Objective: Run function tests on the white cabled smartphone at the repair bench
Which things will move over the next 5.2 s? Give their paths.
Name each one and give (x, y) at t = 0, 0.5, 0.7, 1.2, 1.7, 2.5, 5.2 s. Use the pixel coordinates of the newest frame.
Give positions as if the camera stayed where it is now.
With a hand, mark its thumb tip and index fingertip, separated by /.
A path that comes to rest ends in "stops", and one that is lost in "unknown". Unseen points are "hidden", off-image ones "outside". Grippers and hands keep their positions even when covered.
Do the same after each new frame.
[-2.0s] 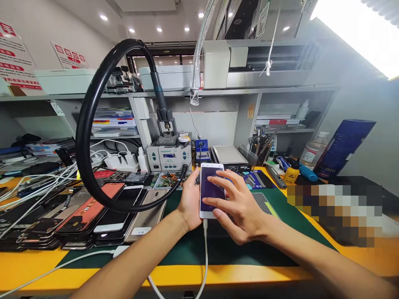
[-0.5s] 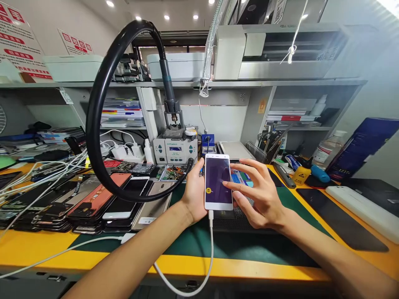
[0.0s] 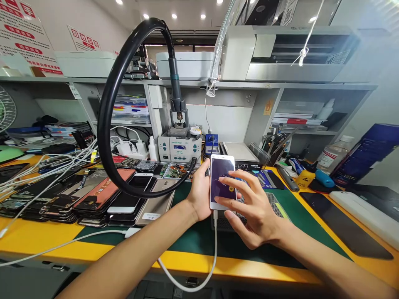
white smartphone: (223, 183) (224, 182) (221, 181) (223, 182) (225, 184) (225, 185) (214, 182)
left hand: (211, 160)/(236, 167) (212, 160)/(238, 166) (209, 159)/(235, 164) (212, 160)/(237, 166) (214, 161)/(239, 168) (214, 161)/(242, 177) (209, 165)/(236, 173)
right hand: (230, 214)/(219, 203) (236, 195)/(223, 186) (239, 197)/(227, 189) (230, 217)/(218, 206) (231, 200)/(217, 190) (254, 170)/(253, 169) unknown

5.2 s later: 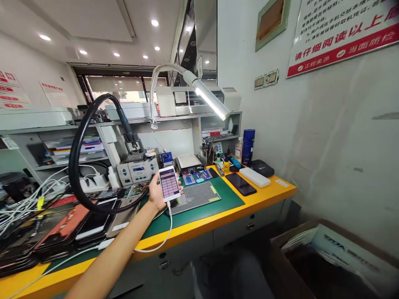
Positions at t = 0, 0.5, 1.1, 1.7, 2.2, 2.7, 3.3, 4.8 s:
white smartphone: (169, 184) (177, 184) (178, 180) (183, 176) (185, 178) (185, 176) (186, 177) (186, 180)
left hand: (164, 174)/(181, 173) (168, 173)/(183, 174) (172, 172)/(184, 173) (178, 169)/(191, 171) (178, 171)/(191, 172) (183, 181)/(190, 175) (184, 181)/(190, 176) (179, 177)/(191, 176)

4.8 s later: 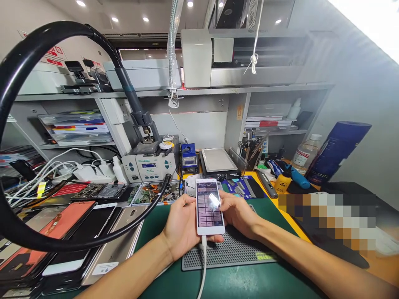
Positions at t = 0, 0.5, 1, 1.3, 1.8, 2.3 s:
white smartphone: (209, 207) (209, 208) (209, 207) (209, 207) (211, 213) (223, 227)
left hand: (199, 197)/(219, 200) (198, 198)/(216, 198) (198, 199)/(215, 198) (199, 199)/(217, 199) (206, 206)/(214, 204) (215, 216)/(223, 226)
right hand: (221, 211)/(208, 200) (221, 213)/(210, 202) (218, 206)/(209, 201) (224, 200)/(214, 191) (236, 187)/(238, 195) (239, 188)/(241, 196)

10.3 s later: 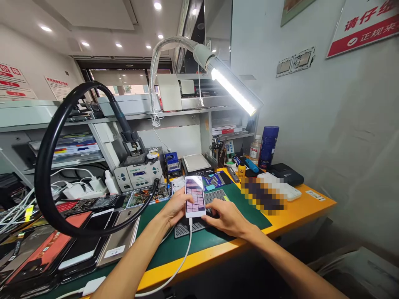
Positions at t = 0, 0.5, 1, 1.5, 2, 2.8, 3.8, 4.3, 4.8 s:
white smartphone: (195, 196) (190, 195) (180, 187) (181, 181) (185, 184) (189, 190) stops
left hand: (195, 203)/(196, 190) (191, 196)/(192, 186) (174, 182)/(185, 173) (171, 180)/(188, 173) (178, 184)/(192, 176) (183, 189)/(196, 182) (187, 194)/(193, 187) stops
right hand: (204, 218)/(208, 215) (203, 220)/(210, 219) (180, 251)/(180, 242) (186, 224)/(186, 226) (197, 185)/(187, 183) (197, 197)/(189, 187) (198, 196)/(188, 187) (196, 195)/(187, 188) (193, 190)/(186, 189)

